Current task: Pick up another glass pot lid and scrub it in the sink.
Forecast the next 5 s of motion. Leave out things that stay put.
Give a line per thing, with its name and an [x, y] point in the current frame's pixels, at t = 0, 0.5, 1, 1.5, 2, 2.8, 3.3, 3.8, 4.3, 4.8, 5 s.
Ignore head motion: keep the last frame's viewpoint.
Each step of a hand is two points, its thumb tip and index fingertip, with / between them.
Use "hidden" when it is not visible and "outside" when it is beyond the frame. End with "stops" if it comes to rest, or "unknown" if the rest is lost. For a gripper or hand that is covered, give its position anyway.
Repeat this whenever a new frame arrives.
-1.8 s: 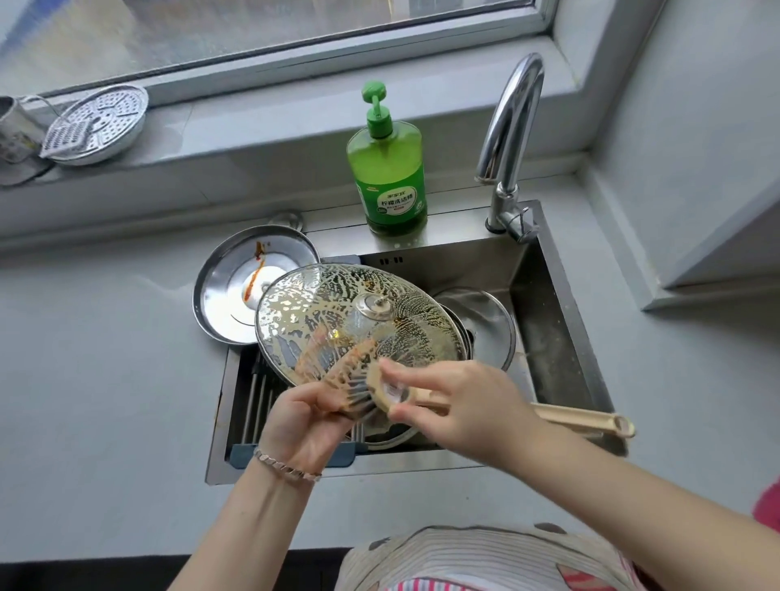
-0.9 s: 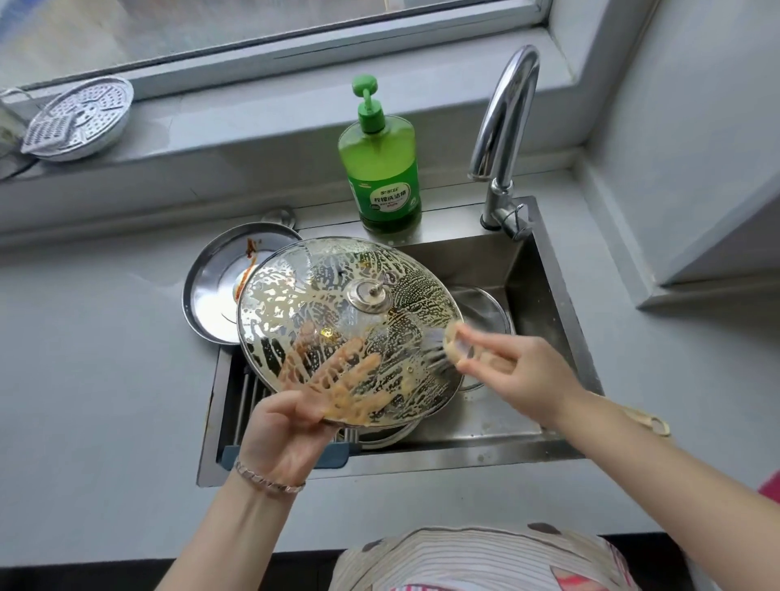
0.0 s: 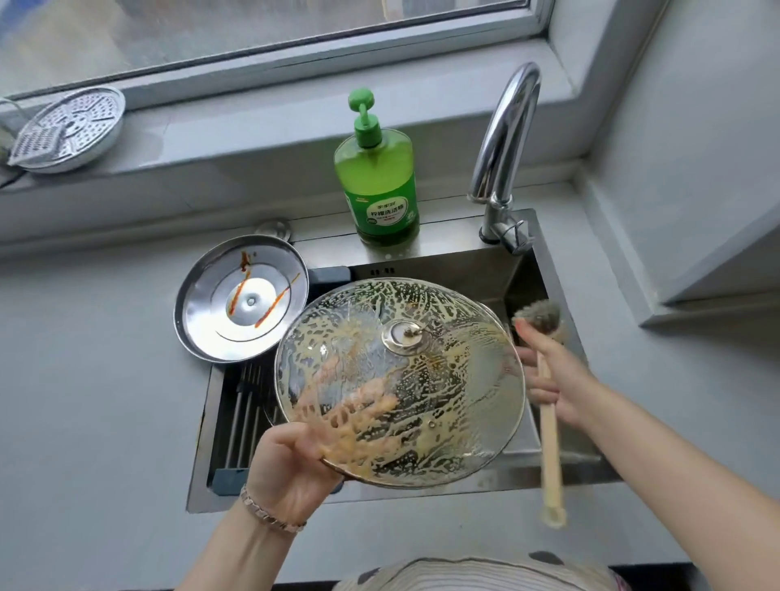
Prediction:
large glass pot lid: [400, 381] [473, 363] [428, 357] [420, 392] [447, 407] [471, 428] [455, 407] [439, 391] [408, 375] [404, 383] [410, 391]
long-handled beige dish brush: [544, 327] [590, 295] [448, 263] [458, 332] [403, 369] [430, 290] [379, 376] [384, 381] [406, 396] [433, 362] [408, 373]
left hand: [341, 444]/[376, 364] [406, 416]/[363, 344] [412, 404]/[418, 310] [365, 436]/[361, 344] [395, 449]/[402, 353] [389, 462]/[392, 348] [382, 462]/[406, 372] [380, 458]/[392, 367] [367, 450]/[349, 335] [357, 463]/[346, 346] [355, 463]/[348, 344]
right hand: [513, 322]/[497, 353] [516, 341]/[510, 339] [422, 314]/[442, 336] [446, 330]/[453, 302] [412, 376]/[401, 339] [423, 296]/[425, 264] [385, 397]/[368, 356] [388, 403]/[375, 360] [409, 415]/[395, 380] [425, 367]/[420, 336] [407, 392]/[400, 352]

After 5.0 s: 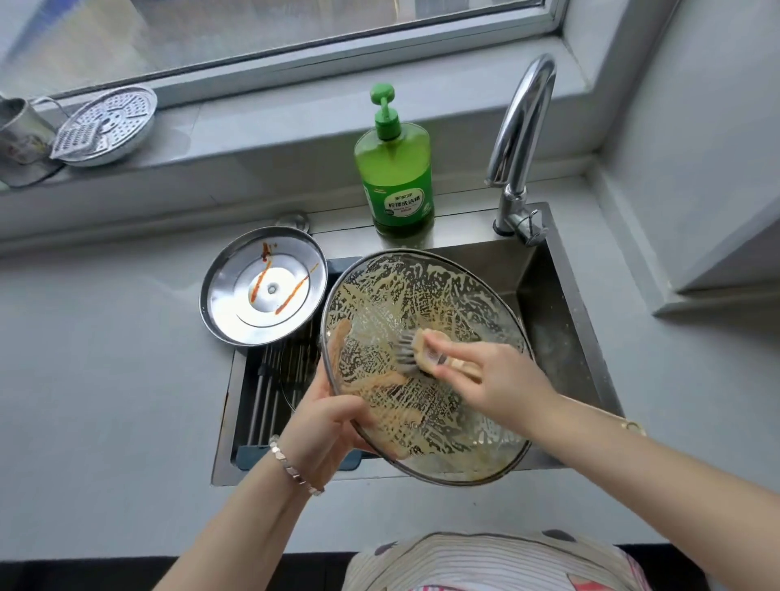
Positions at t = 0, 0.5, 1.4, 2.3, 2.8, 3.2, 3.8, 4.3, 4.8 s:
large glass pot lid: [428, 367] [423, 365] [393, 355] [401, 359] [385, 324] [393, 354] [398, 368] [411, 381] [414, 377]
long-handled beige dish brush: [425, 351] [429, 347] [453, 410] [528, 336] [531, 310] [407, 373] [444, 400] [458, 438] [500, 375]
left hand: [376, 432]/[368, 323] [380, 428]/[367, 323] [351, 419]/[341, 329] [320, 370]/[339, 311] [391, 421]/[361, 326] [366, 444]/[381, 364] [363, 447]/[366, 355] [362, 438]/[364, 348] [374, 445]/[361, 344]
right hand: [424, 368]/[418, 331] [431, 356]/[424, 331] [455, 419]/[438, 395] [477, 361]/[463, 359] [475, 333]/[486, 339] [427, 385]/[393, 367] [474, 401]/[432, 383] [482, 435]/[435, 417] [523, 375]/[487, 358]

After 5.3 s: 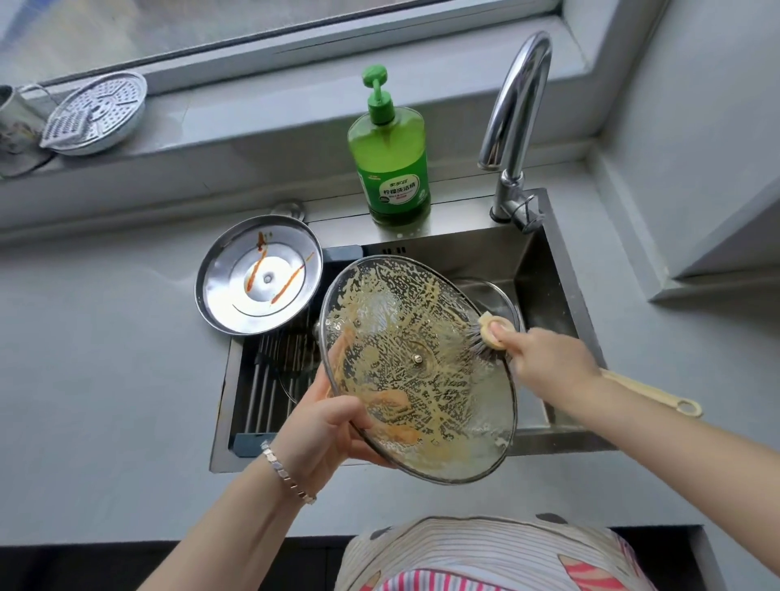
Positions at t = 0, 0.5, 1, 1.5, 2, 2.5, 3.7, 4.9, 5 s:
large glass pot lid: [418, 368] [429, 377] [431, 378] [431, 376] [434, 338] [509, 328] [449, 362] stops
long-handled beige dish brush: [492, 331] [469, 323] [425, 307] [385, 303] [564, 397] [616, 261] [466, 251] [389, 139] [386, 139]
left hand: [373, 432]/[364, 329] [374, 419]/[377, 332] [371, 416]/[381, 329] [369, 406]/[383, 332] [387, 372]/[385, 302] [389, 365]/[400, 346] [351, 264]/[362, 243] [393, 69]/[388, 90] [391, 70]/[384, 91]
right hand: [513, 338]/[484, 316] [483, 329]/[460, 312] [446, 313]/[421, 290] [402, 312]/[378, 296] [525, 326]/[521, 344] [573, 308]/[578, 307] [458, 264]/[457, 285] [399, 135]/[384, 177] [396, 136]/[382, 176]

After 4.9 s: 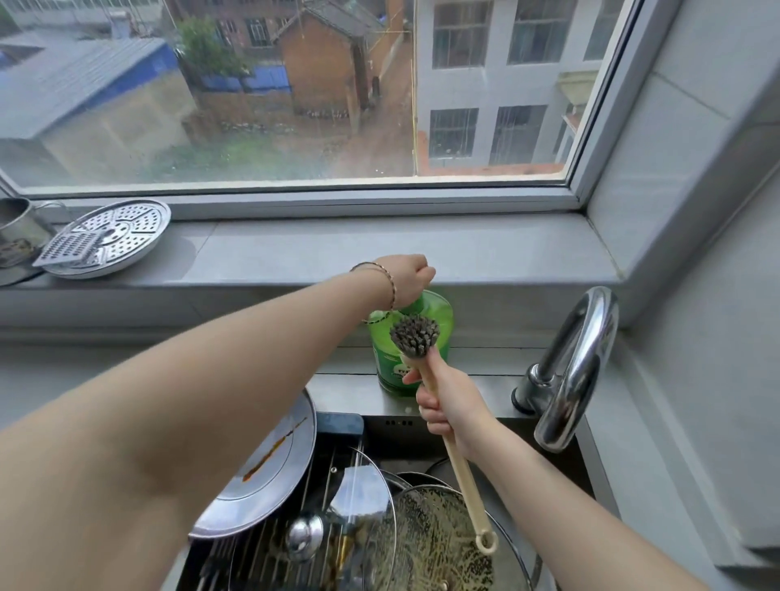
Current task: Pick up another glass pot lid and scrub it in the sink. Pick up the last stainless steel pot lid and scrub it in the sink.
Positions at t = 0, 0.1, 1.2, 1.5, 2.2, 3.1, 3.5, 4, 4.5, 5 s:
long-handled beige dish brush: [417, 341] [414, 340] [407, 446] [401, 523] [395, 574] outside outside outside outside [450, 588]
stainless steel pot lid: [260, 469] [260, 469] [260, 469] [226, 453] [274, 560] outside outside outside outside outside
left hand: [429, 266]/[420, 277] [427, 266]/[415, 281] [364, 312]/[348, 292] [238, 519]/[240, 525] outside/[254, 566] outside outside outside outside outside
right hand: [429, 338]/[407, 382] [425, 338]/[405, 382] [423, 441]/[413, 501] [412, 521]/[406, 584] outside/[394, 544] outside outside/[475, 587] outside outside outside/[441, 575]

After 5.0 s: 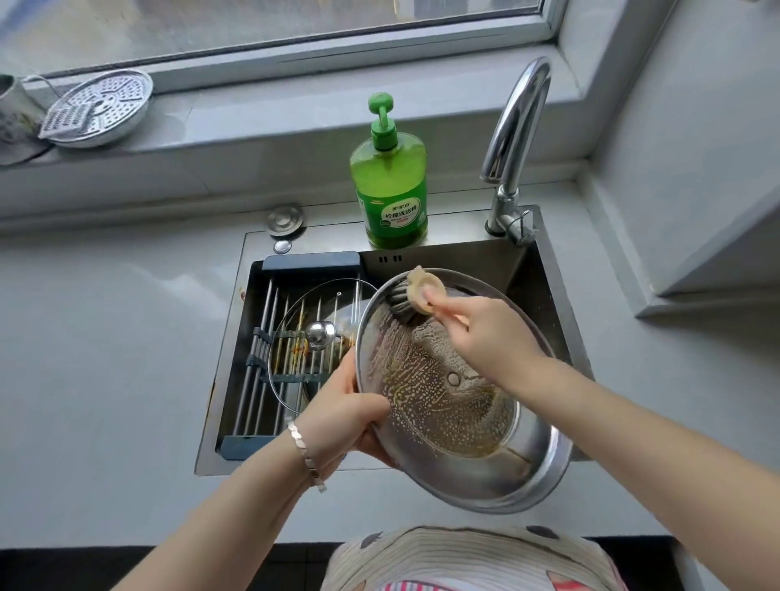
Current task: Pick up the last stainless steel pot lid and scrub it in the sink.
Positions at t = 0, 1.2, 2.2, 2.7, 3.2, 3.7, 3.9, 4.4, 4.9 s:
long-handled beige dish brush: [422, 292] [468, 319] [459, 353] [494, 325] [483, 284] [396, 358] [459, 304] [438, 296] [437, 342]
stainless steel pot lid: [463, 390] [423, 358] [401, 334] [385, 323] [440, 424] [440, 376] [424, 367] [444, 396] [414, 356]
left hand: [393, 419]/[405, 360] [372, 419]/[371, 351] [353, 392]/[356, 325] [386, 391]/[350, 342] [359, 378]/[364, 375] [360, 397]/[376, 333] [365, 389]/[367, 316] [382, 410]/[379, 325] [358, 396]/[345, 306]
right hand: [434, 310]/[416, 288] [484, 339]/[466, 313] [480, 376]/[453, 351] [465, 333]/[478, 324] [494, 332]/[479, 279] [420, 388]/[394, 357] [471, 326]/[455, 306] [455, 321]/[437, 291] [457, 370]/[435, 342]

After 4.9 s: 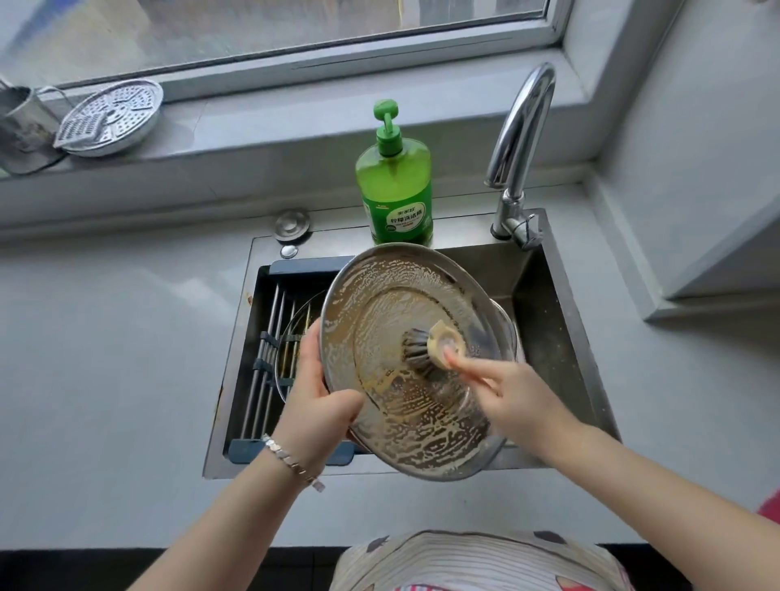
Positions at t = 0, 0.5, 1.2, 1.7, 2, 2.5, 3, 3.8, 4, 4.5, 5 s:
long-handled beige dish brush: [442, 346] [431, 383] [423, 291] [419, 288] [444, 282] [440, 283] [498, 272] [524, 288] [518, 327] [461, 285] [460, 277]
stainless steel pot lid: [419, 361] [392, 338] [425, 394] [429, 382] [436, 379] [416, 398] [409, 373] [412, 345] [401, 310] [403, 366] [412, 368]
left hand: [364, 400]/[351, 311] [347, 387]/[320, 302] [357, 328]/[372, 351] [355, 318]/[357, 345] [352, 306]/[356, 337] [371, 313]/[375, 334] [341, 298]/[351, 323] [321, 287]/[337, 310] [307, 301]/[323, 316] [408, 277]/[392, 280] [391, 301]/[378, 306]
right hand: [463, 375]/[441, 346] [456, 408]/[428, 388] [438, 314]/[445, 253] [393, 300]/[406, 244] [423, 294]/[429, 259] [418, 301]/[415, 271] [479, 281]/[480, 255] [493, 283]/[502, 277] [490, 316]/[500, 315] [448, 296]/[444, 280] [440, 287]/[440, 268]

